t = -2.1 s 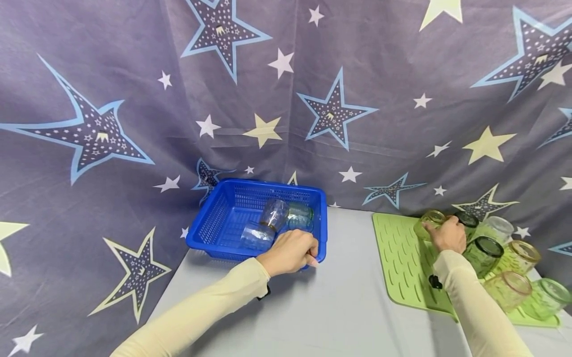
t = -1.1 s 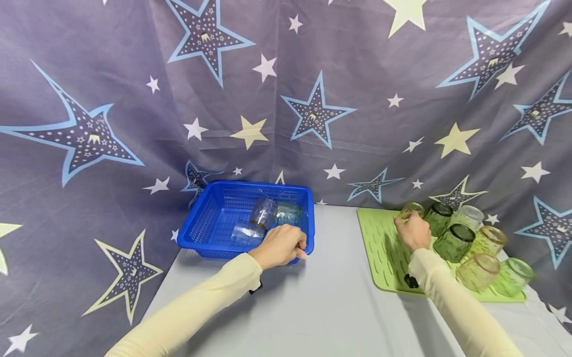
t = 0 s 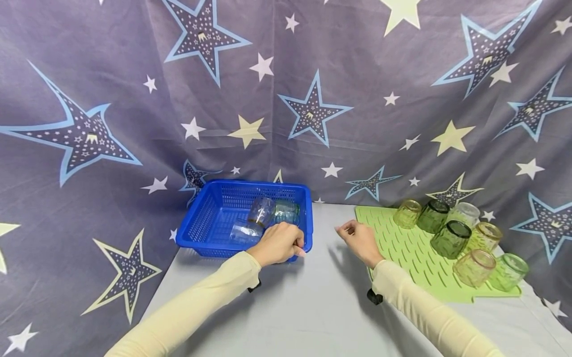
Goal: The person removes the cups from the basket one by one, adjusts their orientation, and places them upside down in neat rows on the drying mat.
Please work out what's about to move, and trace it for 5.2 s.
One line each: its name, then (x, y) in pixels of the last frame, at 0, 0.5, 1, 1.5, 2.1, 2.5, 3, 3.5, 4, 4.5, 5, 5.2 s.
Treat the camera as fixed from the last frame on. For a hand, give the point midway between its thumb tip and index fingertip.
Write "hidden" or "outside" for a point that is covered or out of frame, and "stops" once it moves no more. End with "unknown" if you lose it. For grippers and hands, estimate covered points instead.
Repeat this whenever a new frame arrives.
clear blue glass cup: (246, 233) (246, 233) (246, 233) (246, 233) (246, 233) (246, 233) (248, 234) (243, 232) (246, 222) (259, 219) (270, 218) (280, 218)
left hand: (297, 251) (297, 251) (296, 251) (247, 226) (227, 229) (230, 228) (232, 230) (228, 226) (227, 217) (240, 215) (250, 219) (256, 219)
right hand: (331, 228) (305, 240) (300, 244) (301, 244) (302, 243) (301, 243) (302, 244) (302, 245) (301, 244) (302, 243) (304, 237) (298, 226)

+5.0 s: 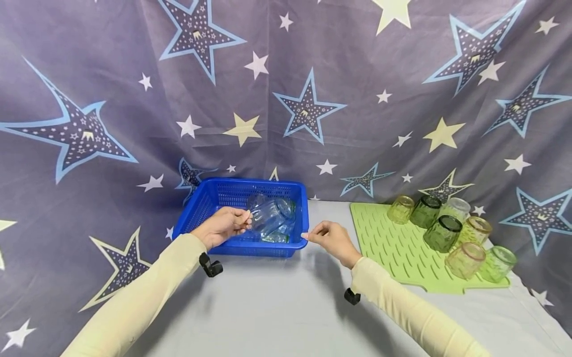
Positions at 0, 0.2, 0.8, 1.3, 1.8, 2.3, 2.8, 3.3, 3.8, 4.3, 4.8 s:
clear blue glass cup: (266, 215) (276, 215) (291, 216) (305, 216) (338, 219) (360, 228) (376, 227) (393, 226) (404, 226) (410, 224) (411, 224)
left hand: (246, 216) (252, 216) (267, 219) (280, 220) (299, 241) (297, 244) stops
right hand: (299, 234) (293, 222) (293, 209) (305, 210) (331, 212) (351, 222) (367, 220) (384, 219) (397, 217) (403, 217) (405, 216)

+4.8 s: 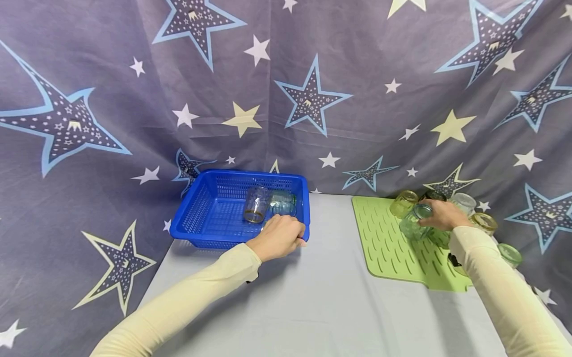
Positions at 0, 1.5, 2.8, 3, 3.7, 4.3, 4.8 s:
left hand: (295, 242) (294, 242) (296, 240) (295, 240) (290, 238) (255, 194) (250, 187)
right hand: (410, 212) (406, 207) (325, 230) (311, 235) (298, 239) stops

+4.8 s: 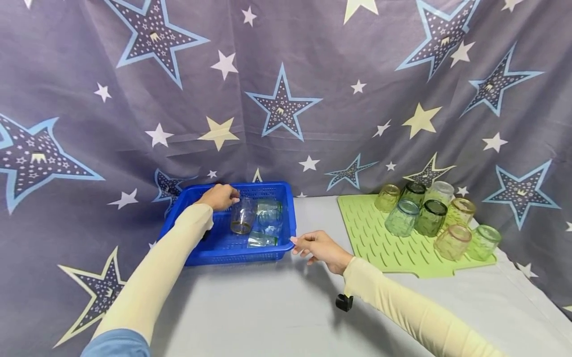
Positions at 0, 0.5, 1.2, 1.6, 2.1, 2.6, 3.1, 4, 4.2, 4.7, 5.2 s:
clear amber glass cup: (243, 215) (238, 224) (235, 224) (232, 216) (239, 215) (245, 212) (260, 216) (279, 218) (285, 217) (302, 211) (318, 216)
left hand: (233, 198) (229, 211) (223, 212) (218, 206) (222, 206) (224, 204) (237, 210) (255, 217) (264, 230) (281, 247) (281, 250)
right hand: (284, 243) (284, 243) (284, 243) (283, 244) (283, 243) (283, 244) (287, 238) (282, 215) (288, 212) (303, 205) (315, 209)

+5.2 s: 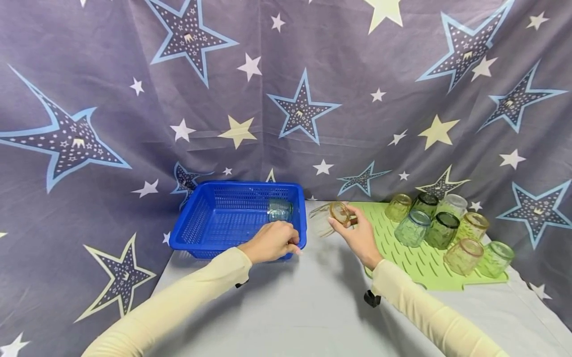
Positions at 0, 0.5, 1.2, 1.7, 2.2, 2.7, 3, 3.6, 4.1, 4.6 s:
clear amber glass cup: (332, 218) (349, 223) (372, 236) (389, 244) (413, 250) (426, 252) (431, 255) stops
right hand: (328, 212) (346, 217) (371, 226) (388, 231) (410, 238) (424, 240) (428, 242) (428, 245) (429, 241) (430, 234)

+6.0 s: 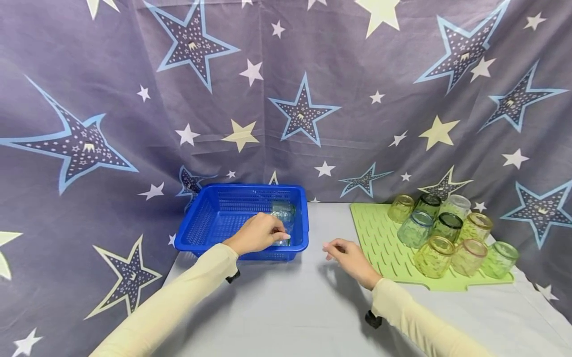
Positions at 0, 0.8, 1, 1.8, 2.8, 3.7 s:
clear green glass cup: (283, 211) (283, 211) (283, 211) (284, 212) (274, 205) (289, 196)
left hand: (280, 237) (256, 215) (257, 211) (268, 213) (260, 204) (269, 196)
right hand: (317, 246) (295, 246) stops

